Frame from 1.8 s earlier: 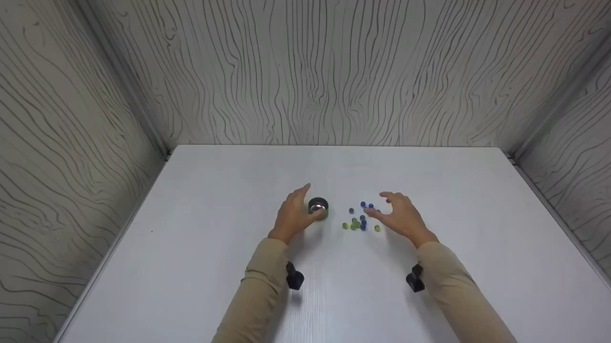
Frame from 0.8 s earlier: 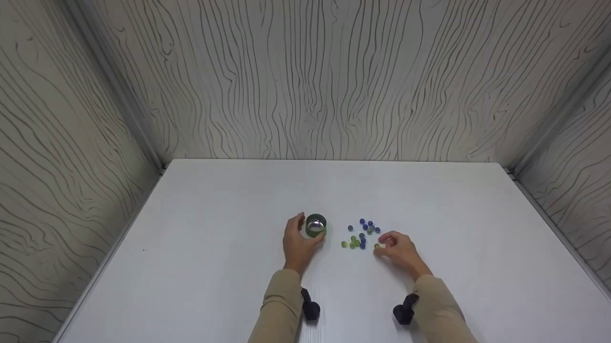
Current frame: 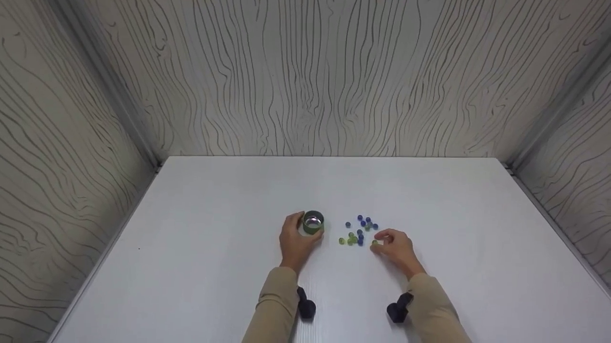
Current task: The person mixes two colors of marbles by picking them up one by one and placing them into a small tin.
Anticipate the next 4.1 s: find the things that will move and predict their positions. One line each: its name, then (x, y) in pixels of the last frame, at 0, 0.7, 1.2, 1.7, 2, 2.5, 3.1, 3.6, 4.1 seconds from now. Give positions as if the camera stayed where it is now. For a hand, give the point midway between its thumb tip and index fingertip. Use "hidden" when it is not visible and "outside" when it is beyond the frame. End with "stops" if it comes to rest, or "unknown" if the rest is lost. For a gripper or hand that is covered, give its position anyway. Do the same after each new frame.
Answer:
yellow-green glass marble: (374, 243) (374, 243) (374, 243) (375, 242) (375, 241) (367, 234) (356, 231) (347, 227) (340, 221)
right hand: (381, 251) (380, 252) (380, 252) (380, 250) (381, 249) (373, 244) (364, 239) (355, 235) (349, 230)

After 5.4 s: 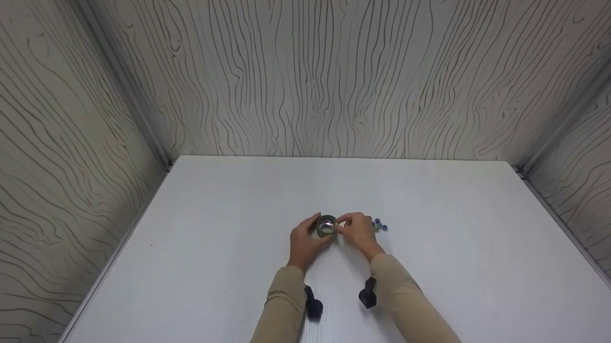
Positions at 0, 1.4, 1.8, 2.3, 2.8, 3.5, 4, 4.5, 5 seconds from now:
small round green tin: (327, 226) (328, 229) (331, 234) stops
left hand: (333, 231) (335, 235) (339, 240) stops
right hand: (342, 234) (359, 234) (375, 237) (392, 243) (399, 242) (392, 238) stops

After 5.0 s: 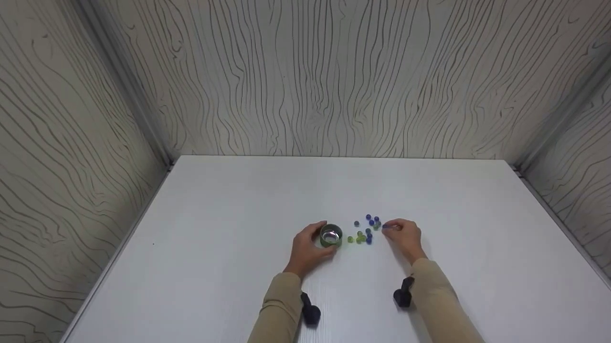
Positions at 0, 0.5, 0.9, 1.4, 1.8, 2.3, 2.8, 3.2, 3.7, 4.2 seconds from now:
blue glass marble: (385, 227) (386, 228) (387, 228) (389, 228) (388, 228) (386, 227) (380, 227) (378, 226) (371, 227) (363, 226)
right hand: (392, 237) (393, 237) (395, 238) (396, 238) (395, 238) (393, 236) (388, 236) (386, 236) (378, 236) (369, 236)

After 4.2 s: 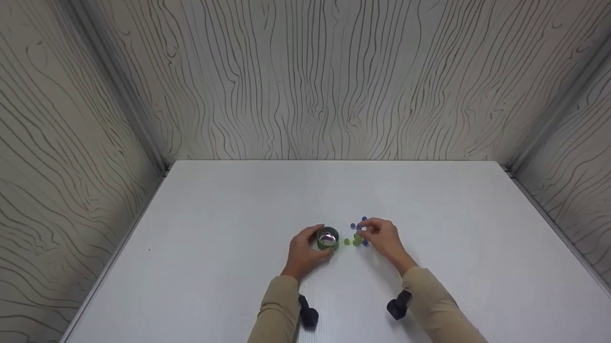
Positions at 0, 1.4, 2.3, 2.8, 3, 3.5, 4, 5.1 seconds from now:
blue glass marble: (359, 228) (345, 230) (340, 232) (338, 234) (337, 234) (336, 236) hidden hidden
right hand: (366, 238) (351, 240) (346, 243) (344, 246) (344, 247) (345, 247) (351, 245) (370, 246)

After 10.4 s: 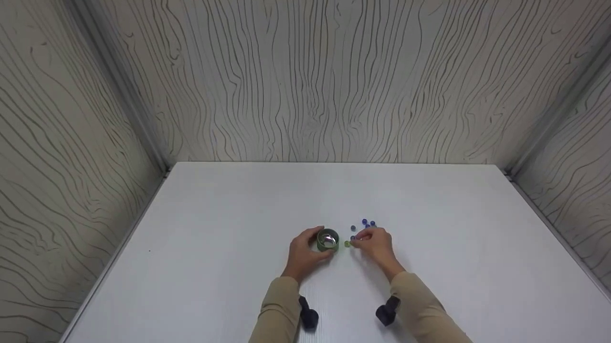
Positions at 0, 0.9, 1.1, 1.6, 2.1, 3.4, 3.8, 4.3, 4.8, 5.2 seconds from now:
blue glass marble: (353, 238) (343, 238) (341, 238) (338, 239) (336, 240) hidden hidden hidden hidden hidden
right hand: (361, 250) (352, 248) (350, 249) (346, 249) (345, 250) (356, 254) stops

